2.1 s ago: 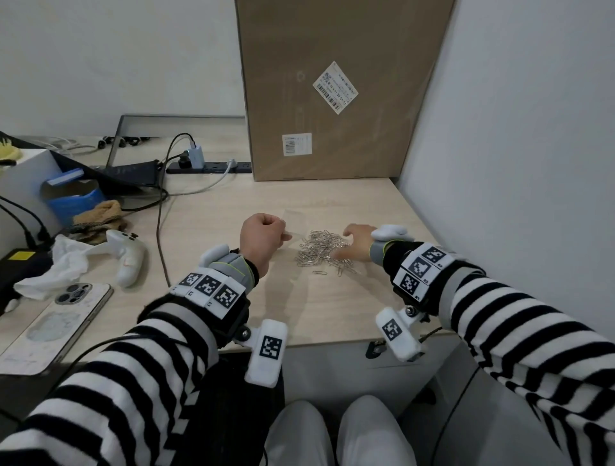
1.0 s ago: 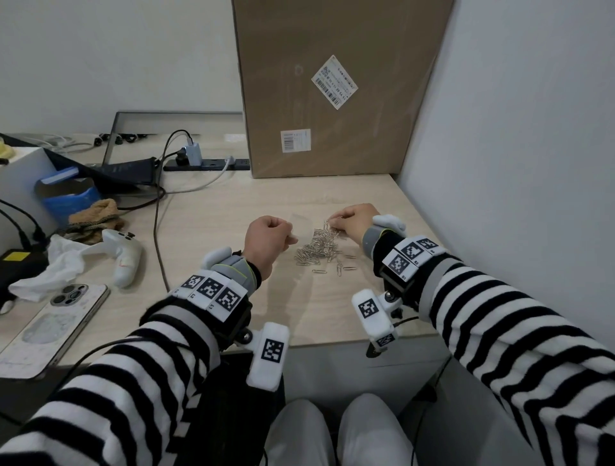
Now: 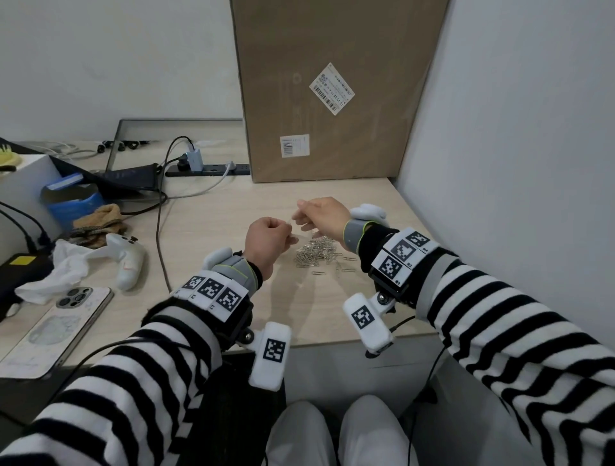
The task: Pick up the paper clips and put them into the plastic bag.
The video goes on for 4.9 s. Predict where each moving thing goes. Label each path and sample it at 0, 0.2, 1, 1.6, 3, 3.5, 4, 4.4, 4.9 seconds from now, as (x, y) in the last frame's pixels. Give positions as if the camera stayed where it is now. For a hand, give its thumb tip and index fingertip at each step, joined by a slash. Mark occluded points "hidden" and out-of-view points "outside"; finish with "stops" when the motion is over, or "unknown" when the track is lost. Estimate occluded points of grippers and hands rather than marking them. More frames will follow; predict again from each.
clear plastic bag: (295, 237) (293, 233) (261, 235) (263, 234) (274, 234) (277, 233) (292, 233) (289, 234) (262, 231)
small bunch of paper clips: hidden hidden hidden hidden hidden (323, 242) (298, 215) hidden hidden
left hand: (287, 225)/(288, 228) (281, 223)/(283, 226) (241, 212)/(244, 214) (246, 217)/(249, 220) (263, 219)/(265, 222) (267, 215)/(268, 218) (284, 218)/(286, 219) (280, 221)/(283, 220) (246, 203)/(251, 201)
right hand: (300, 199)/(293, 218) (305, 213)/(312, 220) (307, 263)/(308, 273) (340, 259)/(349, 275) (312, 257)/(320, 244) (324, 244)/(327, 246) (295, 208)/(299, 207) (283, 215)/(284, 219) (300, 192)/(302, 205)

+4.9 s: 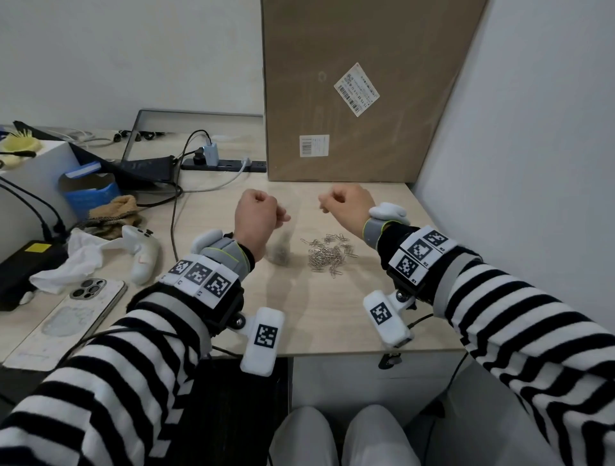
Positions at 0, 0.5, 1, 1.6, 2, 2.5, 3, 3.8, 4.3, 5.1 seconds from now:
pile of silver paper clips: (330, 254) (321, 260) (324, 256) (321, 256) (317, 257) (327, 261) (327, 261) (327, 261) (327, 261) (320, 256)
small bunch of paper clips: hidden hidden hidden hidden hidden (335, 244) (312, 183) hidden hidden hidden
left hand: (267, 202)/(273, 200) (266, 213)/(268, 212) (276, 246)/(286, 242) (273, 249)/(284, 249) (275, 236)/(280, 238) (274, 223)/(279, 226) (283, 203)/(283, 206) (301, 208)/(296, 213) (282, 203)/(283, 204) (280, 209)/(282, 212)
right hand: (322, 195)/(323, 208) (304, 249)/(307, 245) (324, 239)/(324, 227) (325, 248)/(335, 232) (318, 265)/(323, 251) (338, 246)/(338, 246) (317, 188)/(317, 181) (302, 203)/(302, 197) (309, 175)/(299, 184) (305, 271)/(317, 240)

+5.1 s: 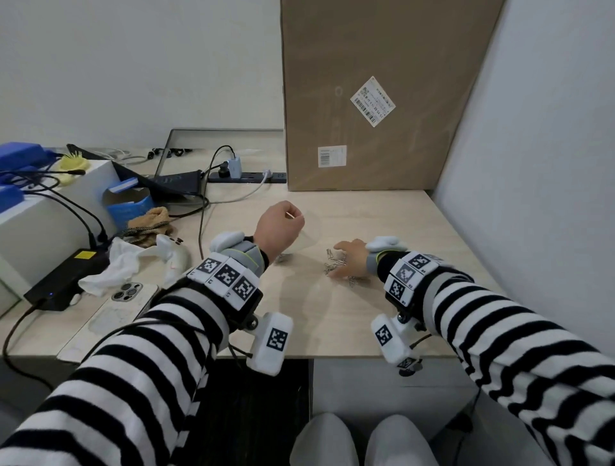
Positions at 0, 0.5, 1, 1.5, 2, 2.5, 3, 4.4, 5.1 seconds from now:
clear plastic bag: (296, 239) (310, 239) (310, 242) (309, 240) (302, 233) (303, 233) (310, 242) (316, 256) (319, 255)
pile of silver paper clips: (338, 262) (336, 268) (344, 274) (344, 274) (344, 274) (344, 278) (348, 275) (338, 274) (345, 275)
left hand: (300, 217)/(302, 220) (303, 226)/(306, 228) (302, 230)/(305, 231) (301, 225)/(302, 228) (294, 219)/(296, 223) (294, 222)/(295, 226) (300, 228)/(301, 233) (306, 245)/(306, 250) (308, 247)/(309, 251)
right hand: (325, 277)/(336, 247) (340, 269)/(339, 266) (345, 245)/(348, 248) (310, 203)/(314, 203) (317, 213)/(318, 213) (324, 266)/(328, 267) (357, 258)/(357, 248) (344, 281)/(350, 272) (356, 262)/(357, 262)

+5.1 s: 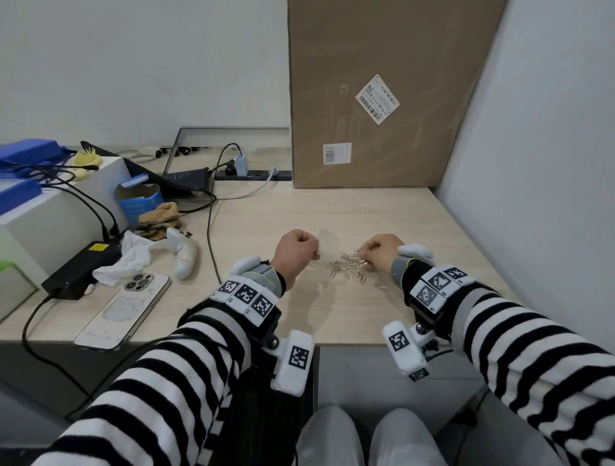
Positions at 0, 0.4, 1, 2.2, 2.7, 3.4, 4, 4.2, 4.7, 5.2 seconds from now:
clear plastic bag: (325, 247) (326, 243) (320, 240) (311, 253) (310, 255) stops
pile of silver paper clips: (350, 268) (350, 268) (350, 268) (343, 265) (339, 269) (330, 272) (343, 272) (347, 272) (360, 273) (360, 270)
small bunch of paper clips: (360, 256) (326, 225) hidden hidden hidden hidden hidden hidden hidden hidden
left hand: (314, 239)/(316, 242) (318, 233)/(319, 236) (312, 235)/(313, 235) (304, 261)/(306, 263) (305, 262)/(305, 265) (291, 259)/(299, 261) (294, 259)/(301, 261) (293, 260)/(301, 262) (295, 265)/(301, 267) (296, 265)/(301, 268)
right hand: (361, 254)/(362, 254) (327, 220)/(328, 216) (334, 225)/(332, 222) (341, 279)/(347, 255) (347, 269)/(346, 263) (331, 276)/(326, 256) (330, 288)/(324, 262) (335, 289)/(334, 263) (366, 261)/(377, 279) (356, 289)/(358, 252)

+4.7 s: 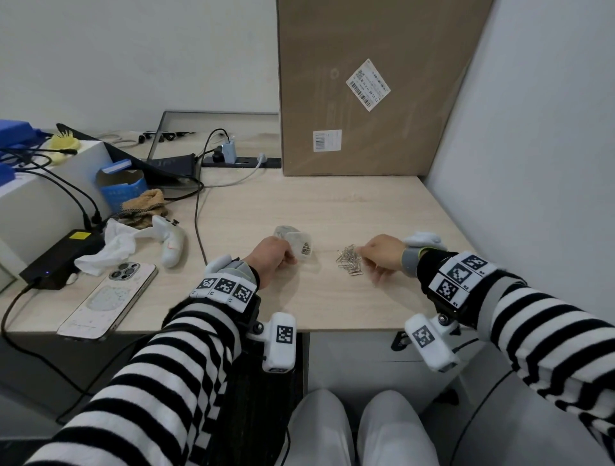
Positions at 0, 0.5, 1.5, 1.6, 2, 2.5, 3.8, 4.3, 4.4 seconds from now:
clear plastic bag: (295, 241) (296, 242) (298, 243) (300, 243) (308, 241) (304, 241) stops
pile of silver paper clips: (350, 260) (350, 257) (337, 258) (338, 258) (342, 259) (342, 259) (336, 263) (345, 266) (345, 266)
small bunch of paper clips: hidden hidden hidden hidden hidden hidden hidden (327, 220) (314, 222)
left hand: (285, 253)/(292, 255) (286, 253)/(292, 256) (293, 246)/(299, 251) (295, 244)/(302, 249) (303, 240)/(307, 245) (303, 240)/(308, 243) (295, 249)/(301, 252) (298, 248)/(305, 253) (300, 248)/(306, 253)
right hand: (356, 249)/(366, 266) (345, 276)/(348, 240) (354, 252)/(353, 259) (354, 250)/(354, 257) (346, 226)/(348, 228) (316, 231)/(312, 235) (341, 254)/(337, 254) (332, 226)/(332, 225) (318, 226)/(318, 225)

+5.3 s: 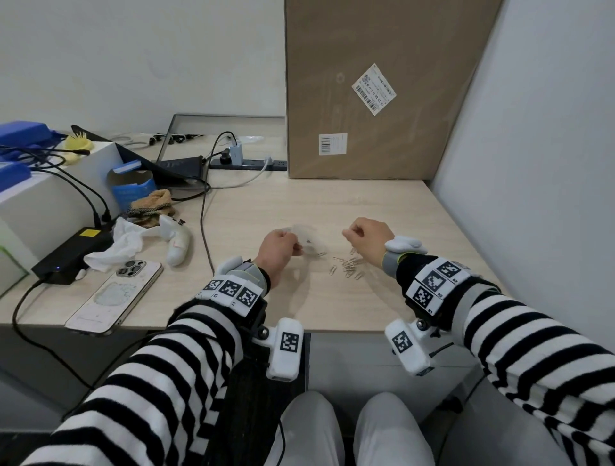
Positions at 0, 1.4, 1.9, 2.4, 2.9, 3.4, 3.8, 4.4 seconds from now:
clear plastic bag: (307, 240) (295, 245) stops
pile of silver paper clips: (349, 267) (344, 271) (354, 268) (348, 265) (347, 261) (346, 257) (338, 258) (338, 262)
left hand: (293, 237)/(300, 242) (278, 251)/(285, 258) stops
right hand: (346, 230)/(353, 240) (344, 264)/(344, 254) (377, 254)/(372, 267) (352, 248)/(362, 269) (330, 247)/(328, 263) (339, 271)/(347, 245) (339, 257)/(351, 260) (340, 256)/(344, 258)

